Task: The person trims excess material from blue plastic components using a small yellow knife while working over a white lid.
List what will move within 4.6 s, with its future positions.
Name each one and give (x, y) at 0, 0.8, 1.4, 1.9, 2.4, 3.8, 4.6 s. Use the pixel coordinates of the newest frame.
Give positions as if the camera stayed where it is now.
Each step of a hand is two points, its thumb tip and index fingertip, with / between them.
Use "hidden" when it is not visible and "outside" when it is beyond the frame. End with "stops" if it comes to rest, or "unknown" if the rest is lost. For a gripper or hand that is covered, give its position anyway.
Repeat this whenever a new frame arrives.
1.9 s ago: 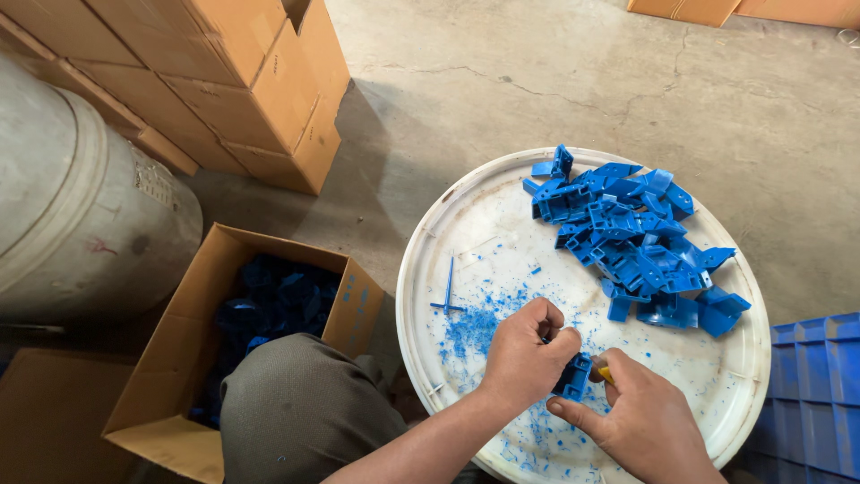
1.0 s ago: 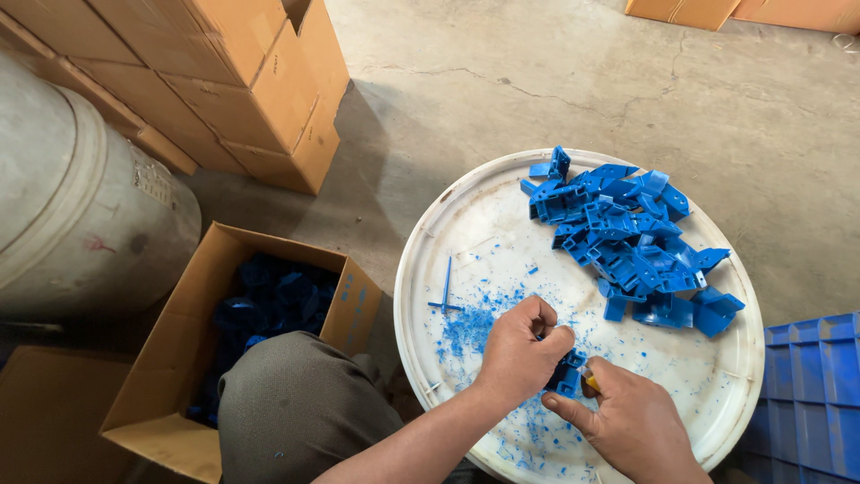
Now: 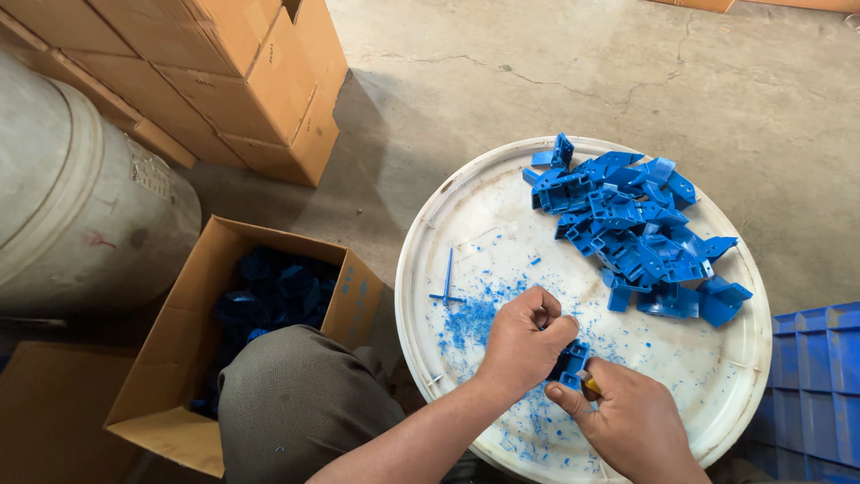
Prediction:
blue plastic component: (568, 363) (570, 345) (570, 352) (569, 355) (572, 354) (574, 344) (572, 338)
small yellow utility knife: (591, 386) (613, 356) (606, 358) (607, 361) (601, 373) (591, 373) (602, 365)
left hand: (572, 322)/(559, 327) (554, 299)/(565, 335) (555, 303)/(567, 332) (559, 307)/(563, 336) (567, 309)/(563, 345) (558, 308)/(554, 344) (564, 338)/(562, 329)
right hand: (544, 391)/(594, 395) (584, 355)/(587, 353) (558, 371)/(596, 366) (559, 371)/(599, 363) (566, 375)/(596, 391) (565, 367)/(600, 387) (560, 367)/(593, 371)

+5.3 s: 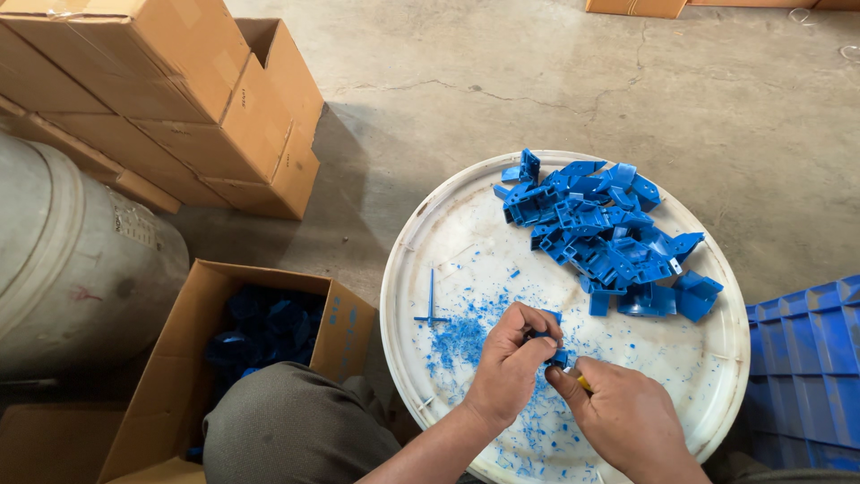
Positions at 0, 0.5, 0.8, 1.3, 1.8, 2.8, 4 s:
blue plastic component: (552, 346) (544, 358) (546, 366) (549, 370) (552, 369) stops
left hand: (549, 345)/(543, 335) (547, 316)/(549, 342) (552, 325)/(554, 349) (559, 331)/(556, 354) (560, 330)/(555, 355) (558, 328)/(553, 352) (553, 323)/(553, 348)
right hand: (546, 373)/(581, 391) (538, 388)/(576, 372) (529, 411)/(572, 363) (526, 421)/(571, 370) (525, 406)/(574, 376) (531, 403)/(577, 389) (530, 407)/(574, 369)

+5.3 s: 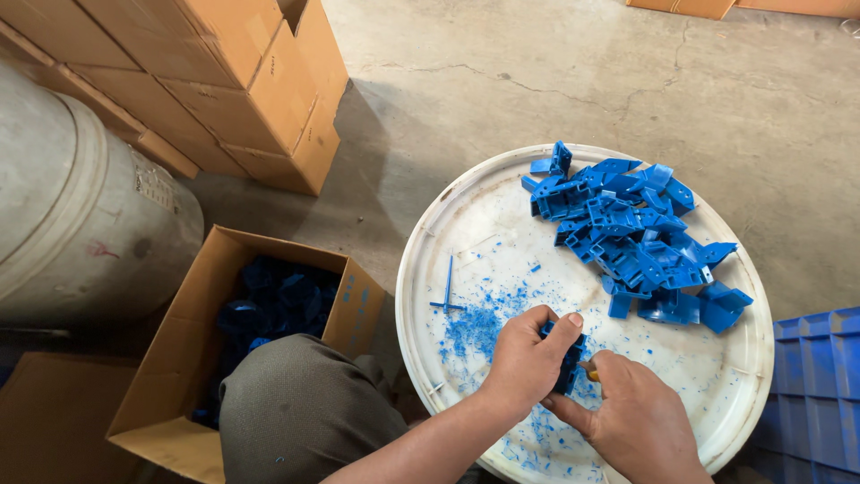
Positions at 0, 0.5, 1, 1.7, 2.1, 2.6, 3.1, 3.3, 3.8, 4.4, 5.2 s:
blue plastic component: (567, 359) (565, 357) (567, 360) (565, 358) (556, 344) (566, 345) (564, 343) (559, 341) (566, 364) (558, 357) (555, 346)
small yellow utility knife: (593, 374) (589, 381) (590, 378) (587, 389) (597, 384) (599, 375) (594, 382) (591, 388) (614, 359) (600, 365) (595, 366)
left hand: (576, 319)/(570, 344) (573, 316)/(569, 340) (574, 317)/(572, 339) (567, 309)/(563, 334) (540, 297)/(543, 315) (542, 311)/(547, 320) (541, 311)/(544, 318) (533, 300)/(537, 307) (568, 312)/(564, 330) (567, 307)/(556, 326) (558, 303)/(548, 318)
right hand: (542, 401)/(592, 370) (543, 402)/(592, 380) (543, 401)/(591, 374) (543, 399)/(587, 386) (550, 384)/(588, 392) (556, 375)/(587, 379) (561, 370)/(582, 388) (560, 387)/(586, 393) (612, 352)/(618, 355) (584, 368)/(595, 371) (549, 379)/(584, 365)

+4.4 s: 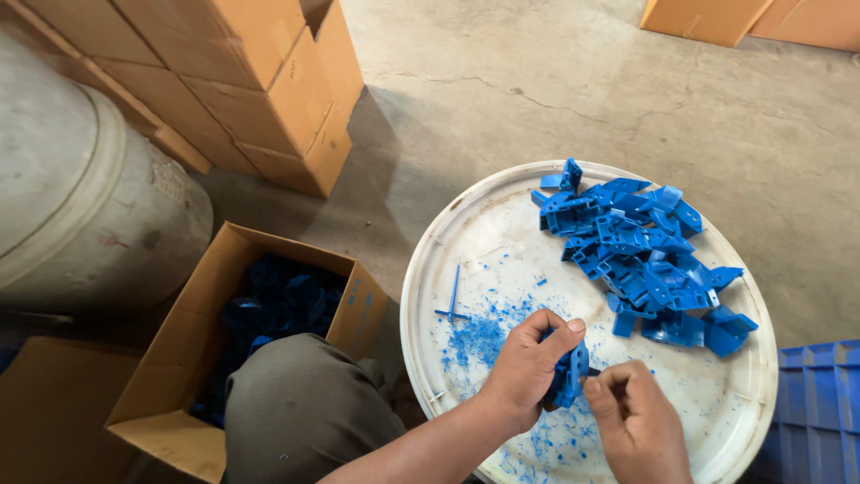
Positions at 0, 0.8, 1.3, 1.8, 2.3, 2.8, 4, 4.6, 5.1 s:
blue plastic component: (567, 372) (564, 362) (564, 363) (565, 363) (569, 363) (563, 362) (567, 371) (575, 376) (590, 365)
small yellow utility knife: (607, 383) (602, 384) (603, 386) (603, 386) (595, 390) (601, 391) (625, 409) (623, 386) (612, 411)
left hand: (578, 323)/(566, 341) (568, 319)/(557, 333) (570, 319)/(558, 336) (570, 320)/(559, 337) (581, 328)/(561, 344) (580, 325)/(562, 338) (583, 329)/(568, 347) (576, 330)/(574, 353) (579, 338)/(583, 354)
right hand: (591, 385)/(602, 390) (556, 395)/(591, 383) (560, 393)/(593, 387) (561, 395)/(593, 386) (566, 398)/(590, 387) (555, 408)/(591, 385) (591, 401)/(607, 378) (587, 397)/(606, 366) (594, 380)/(587, 365)

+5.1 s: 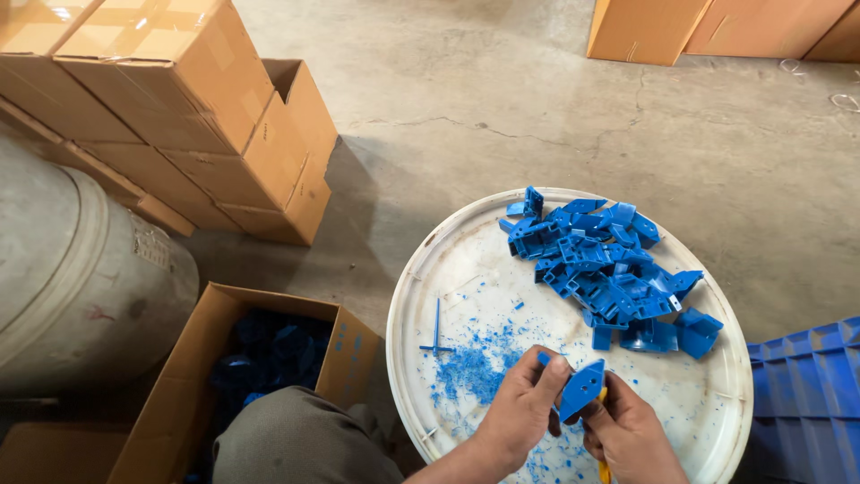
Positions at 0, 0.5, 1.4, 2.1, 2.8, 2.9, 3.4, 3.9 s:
blue plastic component: (575, 386) (518, 352) (516, 351) (531, 364) (532, 369) (531, 367) (534, 371) (530, 365)
small yellow utility knife: (603, 430) (588, 430) (569, 416) (554, 410) (553, 418) (561, 407) stops
left hand: (559, 361)/(566, 376) (507, 318)/(512, 328) (509, 331)/(503, 327) (523, 342)/(518, 341) (522, 346)/(517, 344) (521, 344)/(516, 340) (522, 345)/(519, 344) (517, 340)/(513, 341)
right hand: (582, 401)/(575, 386) (581, 422)/(571, 405) (565, 425)/(555, 399) (556, 428)/(544, 409) (558, 434)/(546, 418) (562, 432)/(558, 397) (567, 421)/(563, 386) (576, 433)/(573, 398)

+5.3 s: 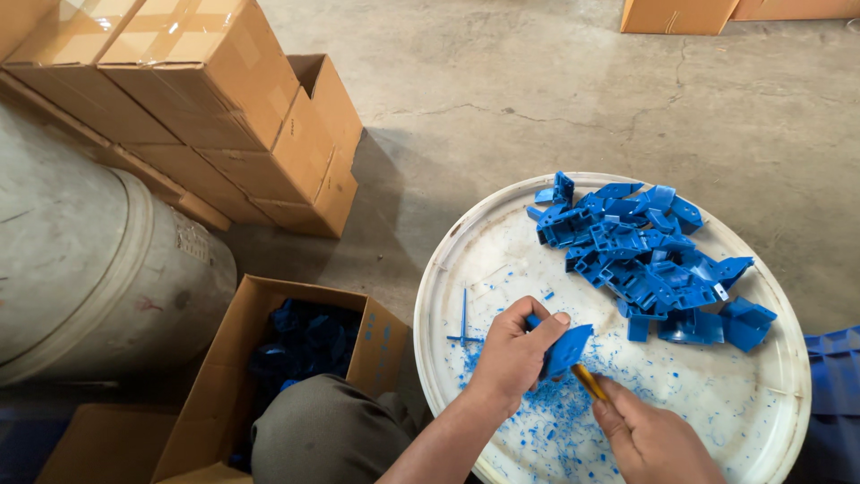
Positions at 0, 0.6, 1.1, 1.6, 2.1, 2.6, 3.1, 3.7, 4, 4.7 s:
blue plastic component: (564, 348) (559, 360) (557, 362) (557, 355) (554, 353) (592, 368) (568, 347) (569, 374) stops
small yellow utility knife: (590, 384) (577, 399) (580, 396) (575, 404) (578, 393) (623, 362) (630, 357) (591, 398) stops
left hand: (562, 318)/(550, 335) (552, 332)/(548, 338) (551, 335)/(541, 341) (549, 327)/(543, 335) (541, 324)/(537, 335) (591, 350)/(594, 346) (588, 386)/(571, 330) (581, 425)/(585, 371) (579, 430)/(587, 377) (603, 422)/(591, 375)
right hand: (594, 406)/(596, 377) (583, 419)/(580, 397) (584, 417)/(585, 387) (584, 430)/(580, 390) (588, 415)/(584, 379) (611, 382)/(609, 399) (644, 377)/(631, 357) (604, 416)/(604, 390) (606, 422)/(604, 394) (599, 412)/(604, 382)

